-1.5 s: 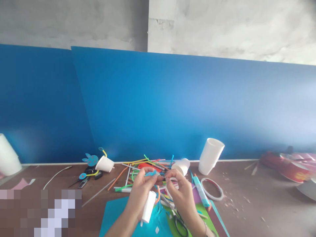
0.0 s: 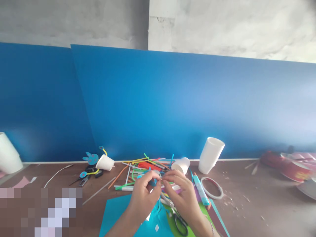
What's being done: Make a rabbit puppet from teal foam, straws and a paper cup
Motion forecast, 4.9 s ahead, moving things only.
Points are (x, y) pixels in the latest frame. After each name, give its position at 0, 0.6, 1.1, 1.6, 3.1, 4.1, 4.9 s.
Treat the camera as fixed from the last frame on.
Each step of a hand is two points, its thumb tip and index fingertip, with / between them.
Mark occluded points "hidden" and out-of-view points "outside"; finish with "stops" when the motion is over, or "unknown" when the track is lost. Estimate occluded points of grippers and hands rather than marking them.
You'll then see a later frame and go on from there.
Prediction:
right hand: (164, 180)/(161, 183) (165, 181)/(161, 185) (166, 181)/(162, 185) (167, 182)/(162, 187) (167, 176)/(169, 183) (165, 179)/(167, 168) (163, 180)/(163, 186)

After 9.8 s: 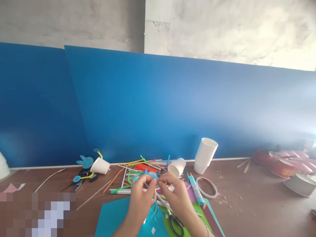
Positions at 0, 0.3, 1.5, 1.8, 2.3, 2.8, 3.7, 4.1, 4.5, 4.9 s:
paper cup rabbit puppet with orange straws: (153, 197) (153, 197) (153, 197) (146, 198) (154, 188) (160, 190) (162, 190) (163, 193) (166, 195) (167, 195)
small teal foam ear: (157, 179) (158, 179) (165, 173) (167, 172) (172, 168) (172, 167) (172, 167) (172, 168) (176, 167) (178, 169)
left hand: (157, 177)/(155, 187) (158, 178)/(156, 186) (148, 182)/(145, 178) (149, 201)/(141, 176) (151, 197)/(141, 163) (160, 203)/(147, 165) (163, 206)/(149, 169) (164, 207)/(149, 169) (168, 204)/(148, 171) (168, 205)/(148, 172)
right hand: (159, 181)/(156, 186) (160, 181)/(157, 186) (167, 176)/(165, 178) (169, 174)/(168, 176) (173, 169)/(173, 171) (172, 167)/(172, 171) (172, 167)/(172, 171) (170, 169)/(172, 170) (173, 168)/(177, 162) (174, 168)/(178, 161)

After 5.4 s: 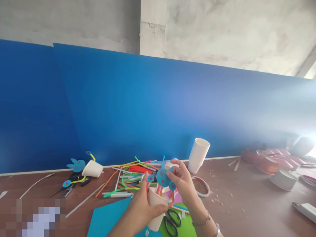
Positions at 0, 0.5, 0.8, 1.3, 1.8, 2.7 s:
paper cup rabbit puppet with orange straws: (159, 197) (159, 198) (158, 202) (160, 206) (155, 210) (151, 204)
small teal foam ear: (171, 170) (171, 170) (168, 172) (162, 169) hidden hidden
right hand: (166, 170)/(170, 163) (166, 170)/(169, 164) (163, 173)/(167, 167) (164, 166)/(160, 171) (155, 175)/(156, 173) (158, 175)/(159, 169)

